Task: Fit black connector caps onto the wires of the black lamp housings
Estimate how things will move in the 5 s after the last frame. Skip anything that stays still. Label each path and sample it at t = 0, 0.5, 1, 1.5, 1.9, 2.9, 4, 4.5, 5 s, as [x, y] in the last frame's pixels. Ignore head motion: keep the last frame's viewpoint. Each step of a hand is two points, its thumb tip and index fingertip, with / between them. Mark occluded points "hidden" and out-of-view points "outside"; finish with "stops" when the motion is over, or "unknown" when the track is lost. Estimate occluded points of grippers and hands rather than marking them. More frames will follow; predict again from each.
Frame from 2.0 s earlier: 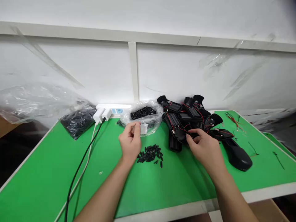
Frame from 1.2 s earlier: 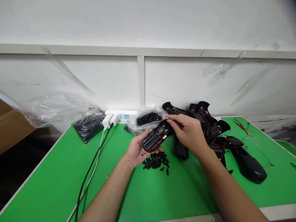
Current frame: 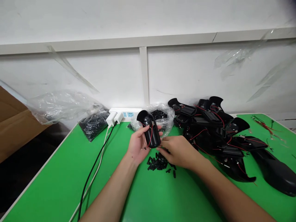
small black connector cap: hidden hidden hidden hidden hidden [156, 145] [161, 130] stops
left hand: [150, 126]/[157, 125] [153, 129]/[153, 122] [156, 138]/[155, 123] [155, 124]/[153, 122] [153, 125]/[151, 125] [147, 124]/[145, 124] [151, 125]/[150, 125] [154, 126]/[153, 125] [155, 127]/[153, 125]
right hand: [160, 148]/[160, 149] [160, 146]/[155, 141] [161, 139]/[158, 140] [162, 146]/[156, 144] [158, 165]/[157, 164] [158, 147]/[158, 149] [162, 132]/[160, 130] [162, 133]/[162, 129] [161, 134]/[161, 132]

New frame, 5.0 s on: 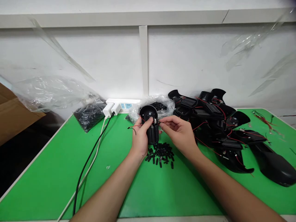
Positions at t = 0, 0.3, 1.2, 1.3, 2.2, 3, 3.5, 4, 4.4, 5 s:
black lamp housing with wires: [151, 125] [152, 125] [153, 125] [153, 125] [153, 126] [154, 126] [155, 126] [156, 128] [155, 129] [151, 128]
left hand: [154, 117]/[152, 116] [155, 118]/[153, 117] [157, 118]/[155, 116] [157, 119]/[155, 116] [157, 118]/[154, 117] [160, 120]/[156, 117] [163, 121]/[157, 117] [161, 122]/[155, 118] [162, 123]/[157, 116] [159, 122]/[157, 118]
right hand: [160, 125]/[160, 123] [160, 125]/[160, 123] [163, 124]/[162, 118] [163, 124]/[162, 118] [161, 125]/[162, 117] [161, 125]/[163, 119] [162, 124]/[164, 119] [161, 126]/[163, 119] [160, 126]/[163, 115] [160, 126]/[161, 125]

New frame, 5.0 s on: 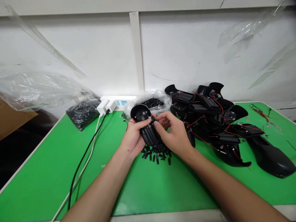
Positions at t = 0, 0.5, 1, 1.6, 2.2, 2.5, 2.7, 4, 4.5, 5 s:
black lamp housing with wires: [146, 125] [150, 126] [150, 127] [151, 128] [149, 128] [148, 129] [148, 129] [151, 132] [147, 128] [147, 128]
left hand: [154, 119]/[152, 115] [159, 121]/[155, 115] [160, 123]/[156, 115] [158, 118]/[157, 116] [140, 107]/[157, 109] [140, 106]/[156, 110] [140, 106]/[156, 111] [142, 110]/[157, 117] [130, 107]/[151, 111] [154, 121]/[145, 114]
right hand: [156, 123]/[157, 122] [157, 125]/[167, 135] [158, 126]/[167, 134] [158, 125]/[168, 134] [157, 126]/[166, 135] [155, 128]/[167, 138] [155, 128]/[166, 138] [157, 134]/[169, 141] [154, 127]/[163, 137] [153, 128]/[163, 137]

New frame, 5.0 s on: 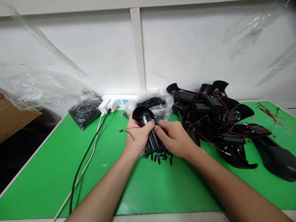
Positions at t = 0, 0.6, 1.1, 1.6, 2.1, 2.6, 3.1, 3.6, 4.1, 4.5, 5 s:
black lamp housing with wires: [148, 128] [149, 127] [152, 127] [155, 128] [156, 129] [156, 128] [156, 129] [156, 129] [165, 115] [132, 102] [118, 114]
right hand: [154, 128]/[165, 137] [156, 120]/[160, 133] [158, 121]/[146, 127] [159, 117]/[148, 125] [159, 115]/[150, 126] [160, 115]/[149, 127] [159, 113]/[149, 127] [160, 116]/[151, 126] [172, 110]/[167, 105] [162, 119]/[160, 104] [152, 129]/[149, 124]

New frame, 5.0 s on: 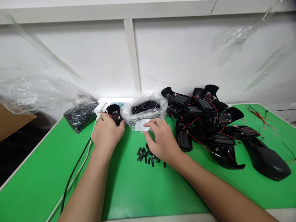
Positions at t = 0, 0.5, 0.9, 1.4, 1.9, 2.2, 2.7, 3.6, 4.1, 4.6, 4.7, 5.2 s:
black lamp housing with wires: [114, 118] [111, 125] stops
black lamp housing with wires: [176, 97] [176, 97] [176, 96] [180, 96] [150, 98] [155, 116] [147, 124] [134, 115] [131, 116] [136, 122] [136, 123] [140, 125]
small black connector cap: hidden hidden hidden hidden hidden hidden hidden hidden [146, 131] [153, 120] [152, 121] [151, 122]
left hand: [123, 121]/[110, 118] [115, 110]/[101, 107] [176, 108]/[188, 95] [179, 94]/[184, 82] [142, 110]/[150, 92] [148, 140]/[158, 127] [147, 124]/[148, 123] [131, 118]/[136, 118] [130, 118]/[134, 113] [142, 121]/[138, 117] [142, 123]/[136, 119] [146, 124]/[138, 122]
right hand: [147, 132]/[144, 127] [147, 133]/[146, 133] [146, 133]/[142, 122] [147, 133]/[145, 132] [160, 114]/[156, 108] [165, 110]/[158, 103] [156, 118]/[152, 105] [139, 151]/[140, 153] [147, 133]/[144, 133] [154, 122]/[152, 120] [152, 122]/[152, 119] [150, 123]/[151, 120]

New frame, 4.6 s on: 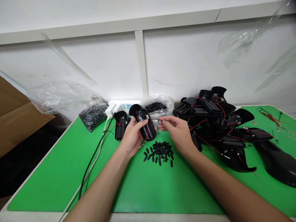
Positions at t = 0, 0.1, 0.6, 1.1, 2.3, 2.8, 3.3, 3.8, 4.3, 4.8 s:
black lamp housing with wires: [144, 122] [144, 123] [147, 125] [149, 127] [147, 127] [148, 127] [147, 127] [147, 127] [148, 128] [150, 128]
left hand: [150, 121]/[145, 117] [150, 122]/[144, 118] [153, 124]/[146, 122] stops
right hand: [161, 121]/[159, 120] [160, 122]/[159, 119] [158, 122]/[159, 120] [156, 124]/[157, 121] [155, 129]/[155, 123] stops

